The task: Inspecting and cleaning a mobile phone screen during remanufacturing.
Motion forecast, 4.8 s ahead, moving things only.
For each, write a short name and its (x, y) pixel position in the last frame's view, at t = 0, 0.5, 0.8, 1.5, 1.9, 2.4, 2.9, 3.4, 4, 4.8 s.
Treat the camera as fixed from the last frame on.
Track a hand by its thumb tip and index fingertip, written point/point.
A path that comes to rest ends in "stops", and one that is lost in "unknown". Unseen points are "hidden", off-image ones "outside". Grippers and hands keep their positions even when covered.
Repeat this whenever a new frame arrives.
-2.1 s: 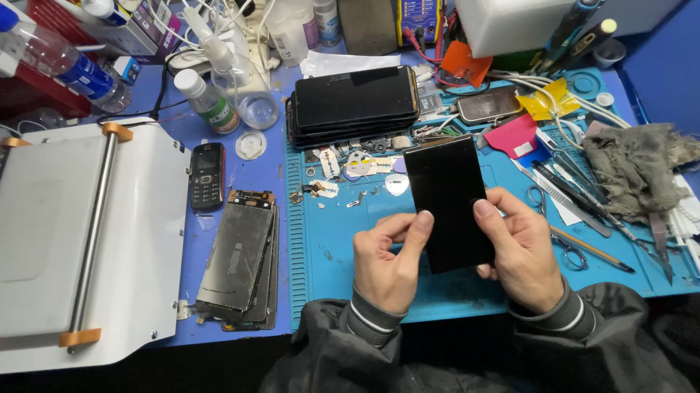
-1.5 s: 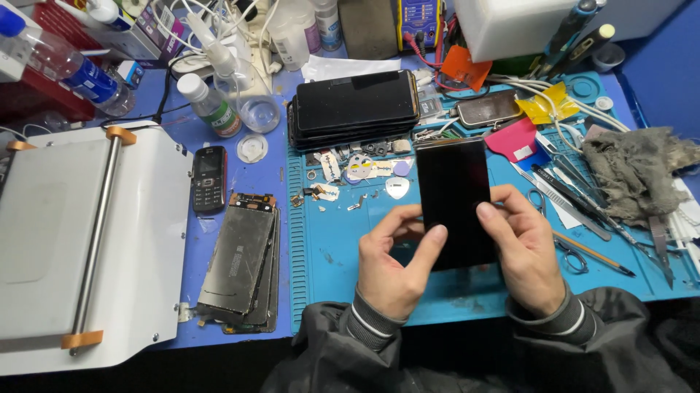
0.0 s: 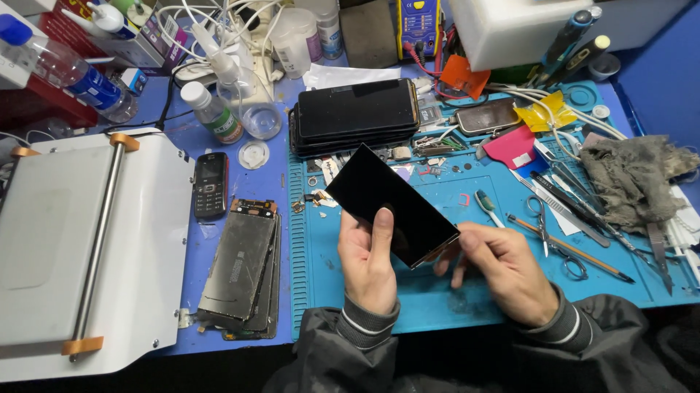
black phone display panel: (393, 206) (399, 212) (405, 215) (403, 216) (388, 209) (384, 206) (410, 216) (415, 219) (410, 218) (438, 234)
left hand: (383, 211)/(374, 181) (410, 214)/(393, 182) (416, 214)/(397, 176) (409, 211)/(391, 179) (392, 208)/(373, 176) (386, 205)/(366, 177) (411, 216)/(402, 190) (415, 219)/(411, 201) (410, 216)/(405, 200) (436, 233)/(432, 216)
right hand: (460, 236)/(441, 266) (444, 263)/(456, 266) (447, 259)/(459, 267) (447, 248)/(447, 258) (441, 252)/(440, 261) (453, 232)/(447, 245) (461, 227)/(442, 237) (449, 243)/(449, 245) (445, 252)/(445, 249) (477, 216)/(470, 233)

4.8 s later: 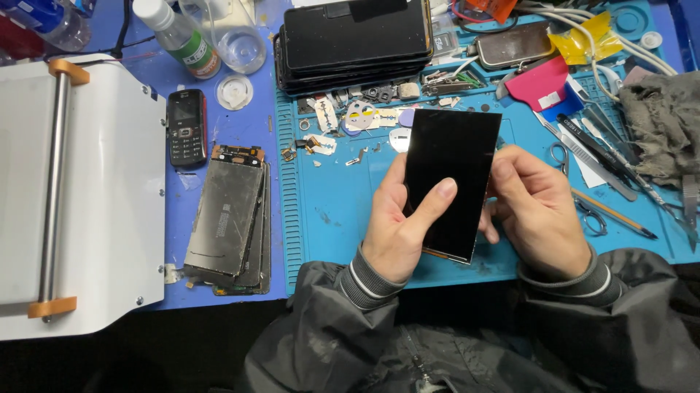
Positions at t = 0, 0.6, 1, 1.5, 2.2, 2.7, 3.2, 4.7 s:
black phone display panel: (450, 183) (455, 188) (442, 182) (444, 186) (451, 190) (452, 191) (453, 193) (459, 200)
left hand: (449, 183)/(445, 163) (458, 190)/(454, 167) (441, 181)/(439, 163) (442, 184)/(440, 165) (452, 191)/(451, 157) (450, 189)/(449, 153) (450, 191)/(450, 154) (463, 199)/(463, 168)
right hand: (498, 163)/(486, 182) (507, 160)/(488, 182) (488, 197)/(471, 184) (469, 213)/(467, 206) (522, 164)/(486, 180) (528, 176)/(494, 194) (534, 168)/(486, 185) (508, 168)/(502, 153)

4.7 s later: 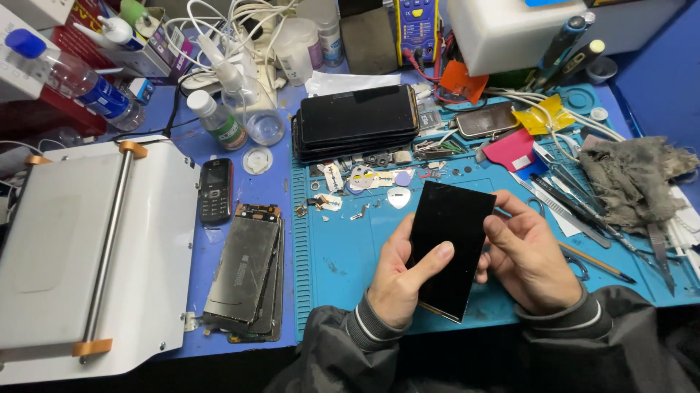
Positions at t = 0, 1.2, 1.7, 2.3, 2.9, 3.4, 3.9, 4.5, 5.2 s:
left hand: (449, 247)/(449, 222) (446, 239)/(445, 211) (452, 242)/(458, 208) (452, 249)/(462, 218) (447, 248)/(457, 212) (445, 247)/(458, 214) (442, 244)/(455, 212) (441, 242)/(452, 213) (453, 252)/(463, 221)
right hand: (487, 222)/(482, 210) (515, 200)/(479, 198) (488, 199)/(449, 180) (518, 214)/(459, 189) (497, 240)/(456, 186) (476, 250)/(453, 187) (471, 245)/(453, 187) (471, 235)/(451, 184) (504, 199)/(470, 203)

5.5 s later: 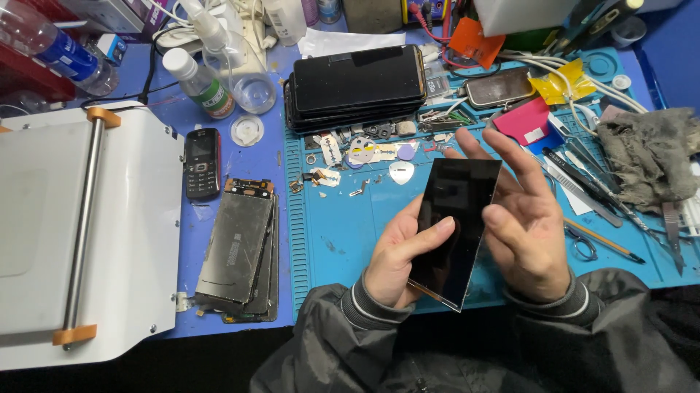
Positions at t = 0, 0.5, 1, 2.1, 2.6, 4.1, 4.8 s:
black phone display panel: (452, 230) (464, 238) (466, 233) (424, 203) (452, 223) (455, 236) (452, 230)
left hand: (452, 221)/(462, 189) (459, 230)/(471, 198) (463, 226)/(465, 195) (429, 202)/(424, 168) (457, 220)/(456, 192) (456, 226)/(464, 183) (450, 219)/(458, 183)
right hand: (490, 214)/(490, 135) (559, 158)/(492, 165) (525, 165)/(495, 165) (472, 194)/(468, 169) (503, 180)/(490, 177) (508, 190)/(469, 157) (511, 197)/(463, 153)

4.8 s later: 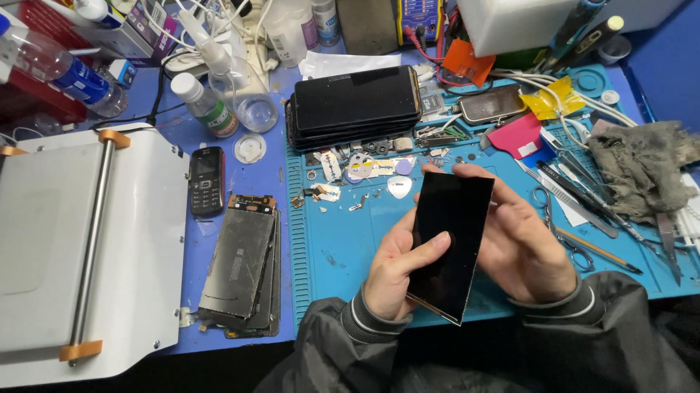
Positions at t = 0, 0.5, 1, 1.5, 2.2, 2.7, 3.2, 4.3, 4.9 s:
black phone display panel: (448, 245) (450, 247) (450, 246) (444, 244) (437, 241) (432, 236) (426, 229) (411, 217) (427, 216)
left hand: (447, 234)/(454, 198) (448, 237)/(456, 197) (450, 236)/(456, 196) (444, 232)/(450, 192) (435, 228)/(441, 187) (432, 223)/(440, 189) (427, 220)/(426, 184) (412, 214)/(404, 186) (428, 220)/(422, 200)
right hand: (503, 212)/(457, 170) (490, 210)/(459, 172) (492, 205)/(457, 170) (479, 220)/(455, 166) (457, 250)/(445, 159) (453, 239)/(447, 155) (452, 235)/(446, 172) (475, 220)/(448, 205) (469, 215)/(477, 224)

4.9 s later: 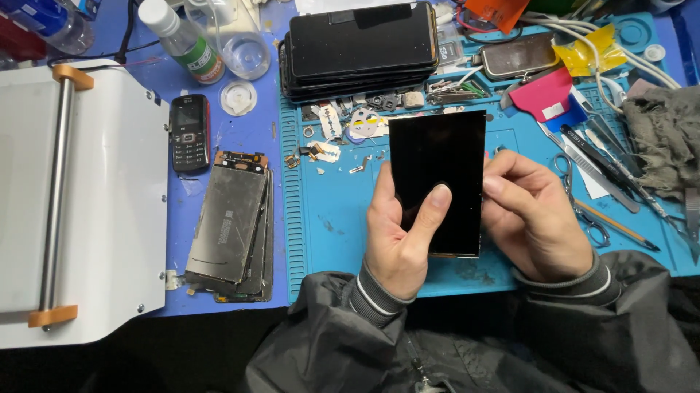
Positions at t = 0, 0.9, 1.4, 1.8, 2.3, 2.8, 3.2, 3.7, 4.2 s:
black phone display panel: (439, 182) (421, 172) (438, 180) (430, 174) (410, 166) (444, 178) (428, 171) (432, 175) (415, 171)
left hand: (441, 187)/(435, 164) (431, 183)/(402, 144) (450, 195)/(422, 182) (439, 186)/(417, 168) (422, 174)/(401, 153) (457, 189)/(435, 163) (441, 181)/(415, 148) (446, 186)/(424, 164) (429, 182)/(399, 157)
right hand: (486, 182)/(493, 193) (474, 193)/(479, 201) (484, 183)/(497, 199) (477, 183)/(493, 197) (465, 188)/(470, 197) (485, 167)/(490, 185) (476, 180)/(488, 193) (480, 179)/(490, 194) (471, 186)/(479, 198)

